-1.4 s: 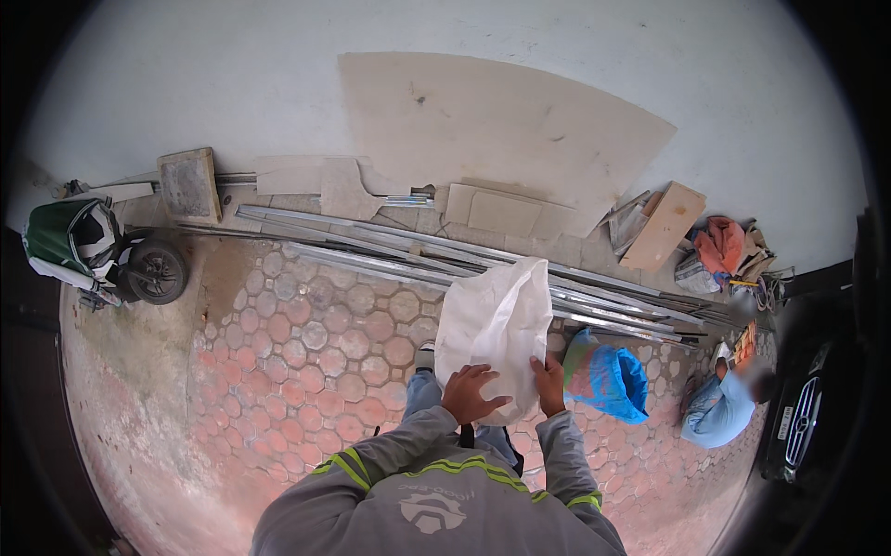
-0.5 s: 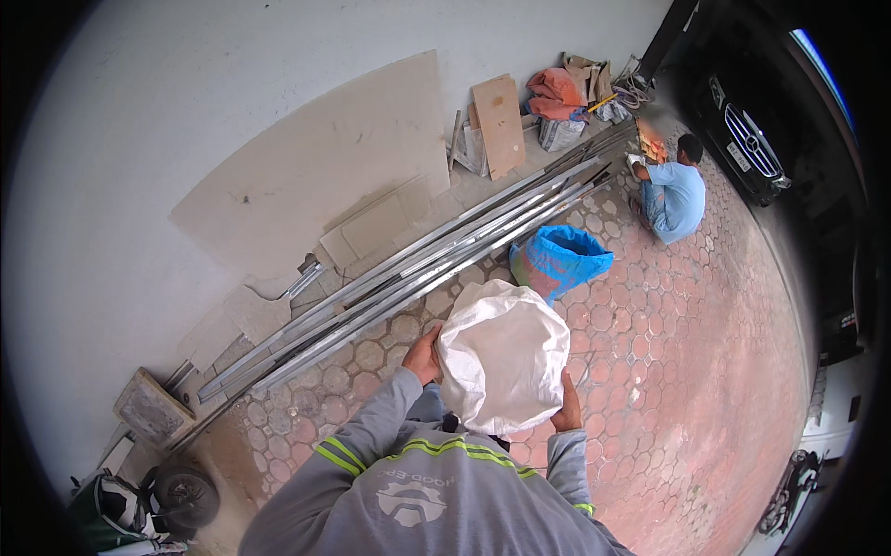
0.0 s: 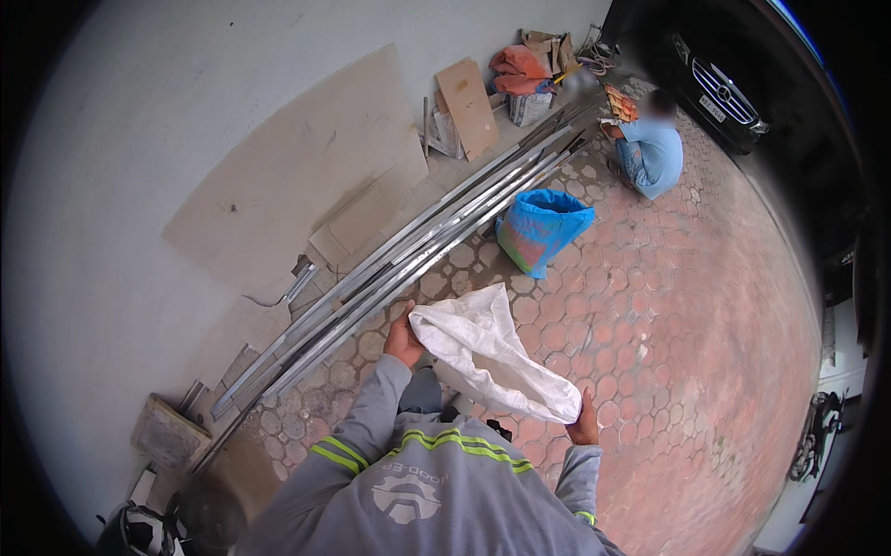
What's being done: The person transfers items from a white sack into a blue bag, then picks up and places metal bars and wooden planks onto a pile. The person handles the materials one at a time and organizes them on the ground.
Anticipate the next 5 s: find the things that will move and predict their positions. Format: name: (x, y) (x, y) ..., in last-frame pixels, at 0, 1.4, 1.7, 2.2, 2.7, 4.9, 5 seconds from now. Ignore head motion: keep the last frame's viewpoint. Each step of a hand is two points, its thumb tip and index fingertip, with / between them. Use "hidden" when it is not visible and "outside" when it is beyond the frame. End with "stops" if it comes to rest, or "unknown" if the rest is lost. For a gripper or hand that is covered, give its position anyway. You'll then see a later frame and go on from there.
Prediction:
white woven sack: (487, 356) (450, 312) (474, 300) (452, 363) (459, 342) (387, 362) (387, 362)
left hand: (409, 304)/(428, 306) (417, 255)/(426, 267) (457, 264)/(458, 277) (439, 272)/(443, 281) (426, 276)/(433, 285) (476, 288)/(480, 291) (478, 280)/(481, 284)
right hand: (588, 390)/(566, 388) (506, 289)/(487, 293) (548, 328)/(529, 310) (519, 401)/(506, 402) (495, 361)/(517, 365) (622, 356)/(619, 361) (623, 350)/(620, 356)

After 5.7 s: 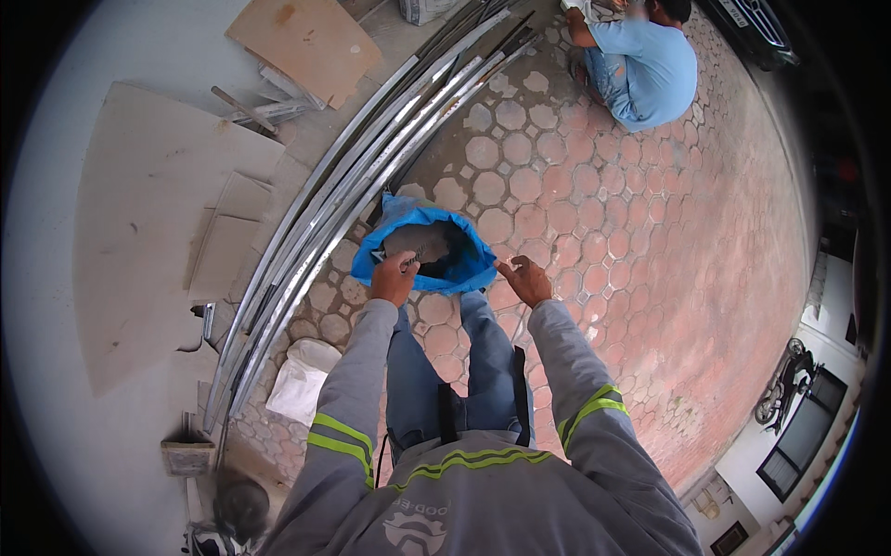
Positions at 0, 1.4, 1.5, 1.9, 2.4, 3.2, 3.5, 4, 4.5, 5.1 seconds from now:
flat dark brown strip: hidden hidden hidden (407, 247) (415, 250) (424, 258) hidden hidden hidden (370, 466)
left hand: (416, 268)/(412, 257) (459, 255)/(461, 246) (461, 253)/(463, 244) (406, 256)/(399, 250) (396, 262)/(395, 265) (421, 266)/(422, 253) (449, 282)/(451, 277) (446, 277)/(447, 277) (404, 301)/(398, 286) (379, 455)/(353, 456)
right hand: (497, 266)/(517, 264) (472, 246)/(482, 258) (473, 242)/(483, 255) (464, 238)/(472, 248) (467, 243)/(475, 254) (476, 248)/(481, 254) (491, 264)/(495, 263) (480, 280)/(483, 279) (496, 283)/(514, 271) (528, 291)/(531, 284)

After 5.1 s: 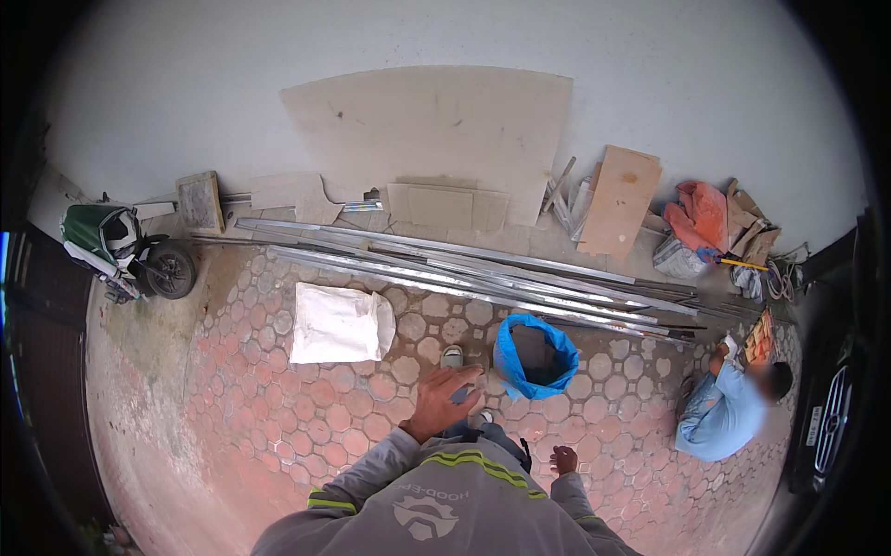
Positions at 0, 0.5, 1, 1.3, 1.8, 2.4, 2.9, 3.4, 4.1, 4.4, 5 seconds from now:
flat dark brown strip: (464, 389) (365, 396) (290, 329) (285, 333) (265, 340) (208, 367) (172, 308) (168, 234) (210, 191) (225, 195) (216, 191)
left hand: (475, 391)/(477, 371) (383, 399)/(379, 379) (295, 337)/(292, 326) (285, 343)/(282, 337) (240, 369)/(242, 370) (199, 406)/(206, 405) (177, 333)/(181, 333) (183, 270)/(189, 273) (207, 259)/(208, 260) (205, 268)/(206, 264) (199, 261)/(200, 261)
right hand: (554, 447)/(556, 447) (522, 418)/(521, 420) (458, 408)/(463, 408) (480, 430)/(481, 430) (455, 356)/(456, 361) (415, 340)/(418, 345) (219, 289)/(226, 301) (222, 244)/(225, 250) (249, 215)/(252, 219) (255, 219)/(257, 224) (239, 206)/(246, 213)

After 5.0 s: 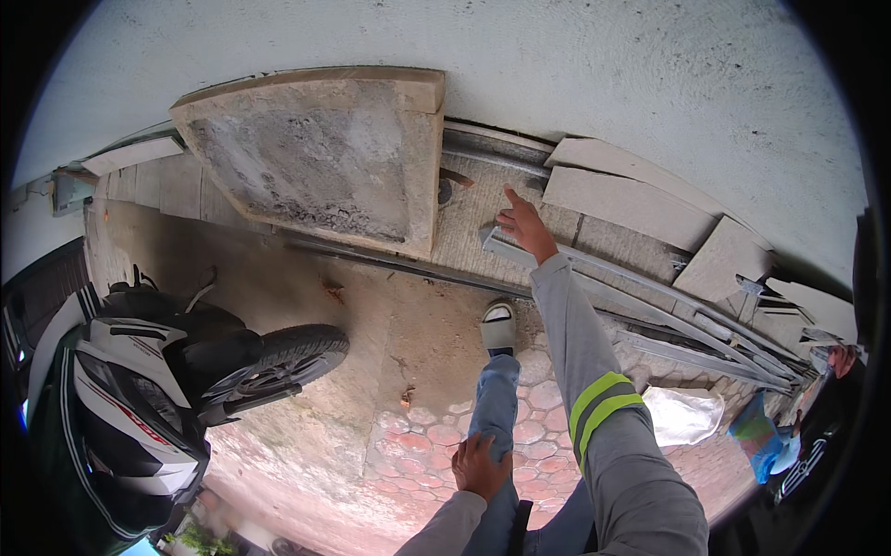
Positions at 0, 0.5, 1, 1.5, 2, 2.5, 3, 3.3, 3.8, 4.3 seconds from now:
left hand: (508, 455)/(492, 438) (505, 452)/(494, 434) (497, 445)/(479, 416) (487, 461)/(480, 446) (609, 441)/(600, 437) (654, 461)/(646, 451) (662, 491)/(662, 484) (672, 480)/(665, 477) (728, 472)/(725, 468) (758, 464)/(756, 459)
right hand: (514, 195)/(511, 200) (607, 415)/(611, 409) (545, 523)/(543, 507) (552, 552)/(545, 547) outside outside/(551, 555) outside/(625, 554) (651, 548)/(647, 543) (689, 534)/(685, 530) (725, 512)/(721, 509)

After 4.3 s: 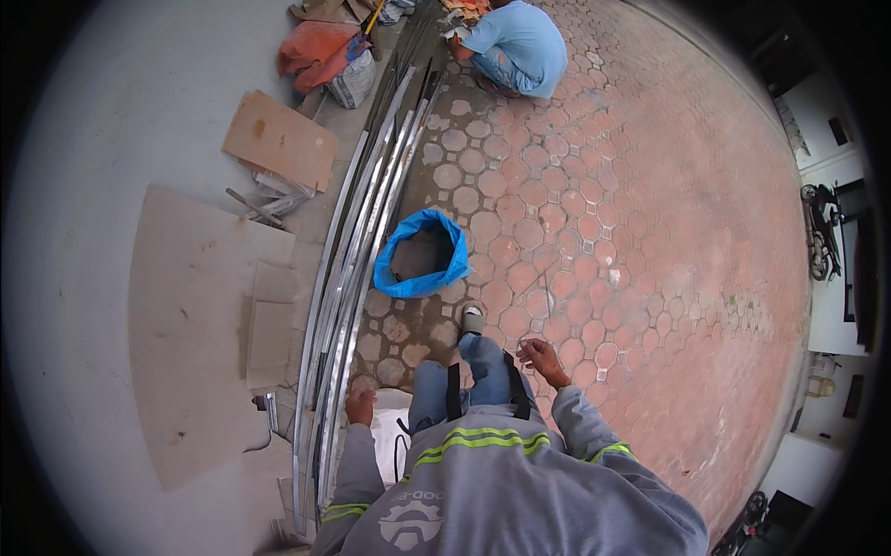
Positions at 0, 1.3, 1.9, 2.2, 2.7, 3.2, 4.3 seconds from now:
light brown wooden stick: hidden hidden (417, 243) (397, 250) (367, 293) (406, 497) outside
left hand: (369, 390)/(369, 388) (449, 237)/(450, 229) (399, 252)/(398, 249) (352, 259)/(358, 263) (327, 336)/(329, 329) (409, 477)/(396, 477) outside
right hand: (523, 344)/(520, 347) (460, 224)/(463, 232) (457, 229)/(463, 231) (496, 270)/(502, 272) (570, 333)/(569, 338) (527, 302)/(527, 301) (447, 447)/(449, 440)

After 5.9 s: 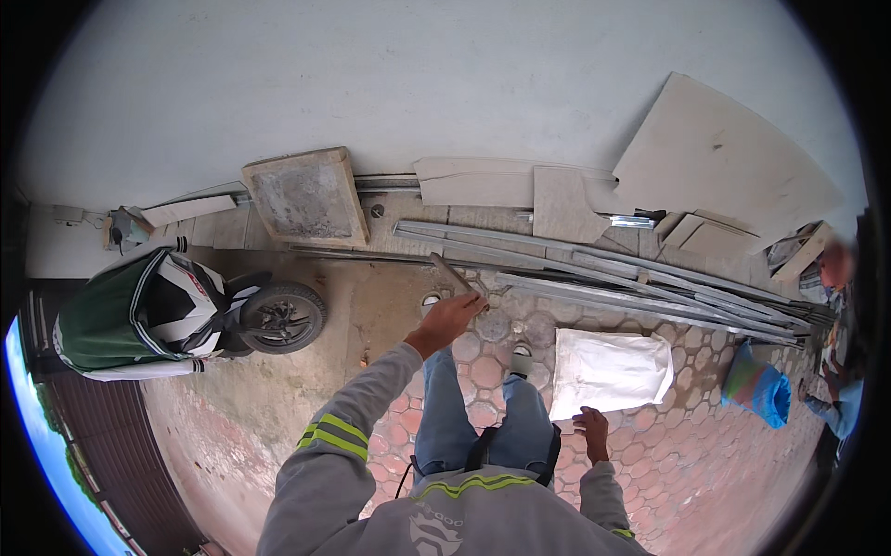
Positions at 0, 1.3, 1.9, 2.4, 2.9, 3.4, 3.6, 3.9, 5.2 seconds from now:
light brown wooden stick: (457, 279) (371, 190) hidden hidden hidden hidden hidden hidden hidden
left hand: (469, 318)/(483, 302) (418, 273)/(413, 264) (367, 290)/(366, 291) (543, 357)/(552, 340) (624, 510)/(637, 501) outside outside outside (752, 507)/(747, 510)
right hand: (584, 412)/(579, 411) (440, 489)/(445, 491) (455, 486)/(450, 485) (573, 484)/(563, 472) (636, 491)/(644, 458) outside/(657, 552) outside outside (736, 552)/(740, 552)

